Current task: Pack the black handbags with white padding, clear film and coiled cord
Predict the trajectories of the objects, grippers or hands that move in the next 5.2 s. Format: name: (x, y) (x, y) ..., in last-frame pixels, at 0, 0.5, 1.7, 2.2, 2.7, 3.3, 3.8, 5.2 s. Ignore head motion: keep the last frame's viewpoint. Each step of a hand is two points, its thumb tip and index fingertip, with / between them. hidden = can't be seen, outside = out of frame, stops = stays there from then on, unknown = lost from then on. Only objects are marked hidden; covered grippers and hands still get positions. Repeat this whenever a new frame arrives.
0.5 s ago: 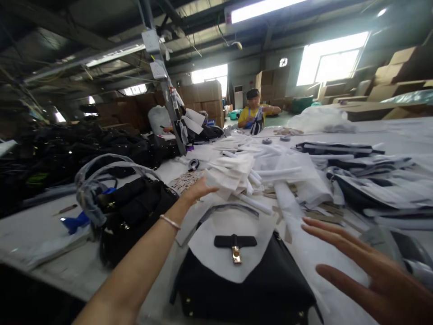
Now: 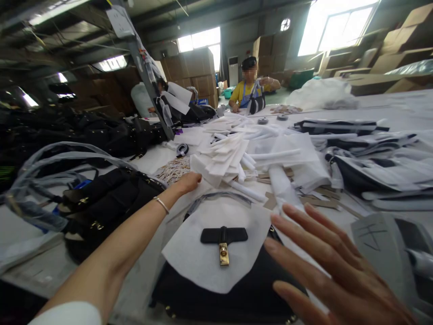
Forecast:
thin white protective sheet: (220, 242) (231, 241) (225, 241) (222, 247) (224, 235) (221, 235) (223, 235) (233, 234)
left hand: (197, 183)/(200, 181) (222, 253)/(220, 237) (225, 307)/(219, 265) (196, 263)/(194, 262) (196, 217)/(192, 217) (206, 225)/(207, 209) (216, 291)/(210, 239) (211, 300)/(215, 283)
right hand: (285, 271)/(267, 250) outside/(226, 256) (242, 300)/(219, 272) (235, 282)/(229, 259) (229, 273)/(232, 267) (225, 289)/(216, 261) (221, 296)/(223, 251) (222, 270)/(220, 247)

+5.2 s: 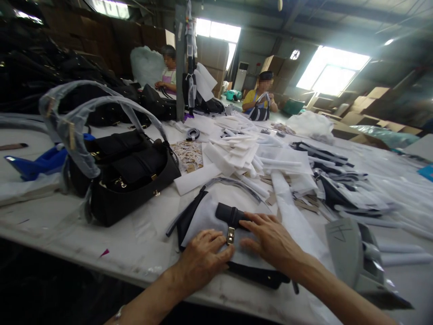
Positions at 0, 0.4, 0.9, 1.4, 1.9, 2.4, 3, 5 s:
white foam strip: hidden hidden (213, 159) (213, 152) (246, 228) (260, 245) (261, 247) (238, 240)
left hand: (227, 263)/(235, 249) (230, 257)/(236, 248) (231, 249)/(232, 244) (228, 251)/(231, 246) (248, 266)/(261, 257) (236, 265)/(243, 257) (255, 271)/(261, 252) (257, 277)/(259, 256)
right hand: (241, 240)/(237, 224) (225, 177)/(223, 176) (219, 165)/(219, 159) (216, 157)/(217, 153) (275, 241)/(251, 228) (265, 259)/(251, 240) (241, 281)/(242, 240) unknown

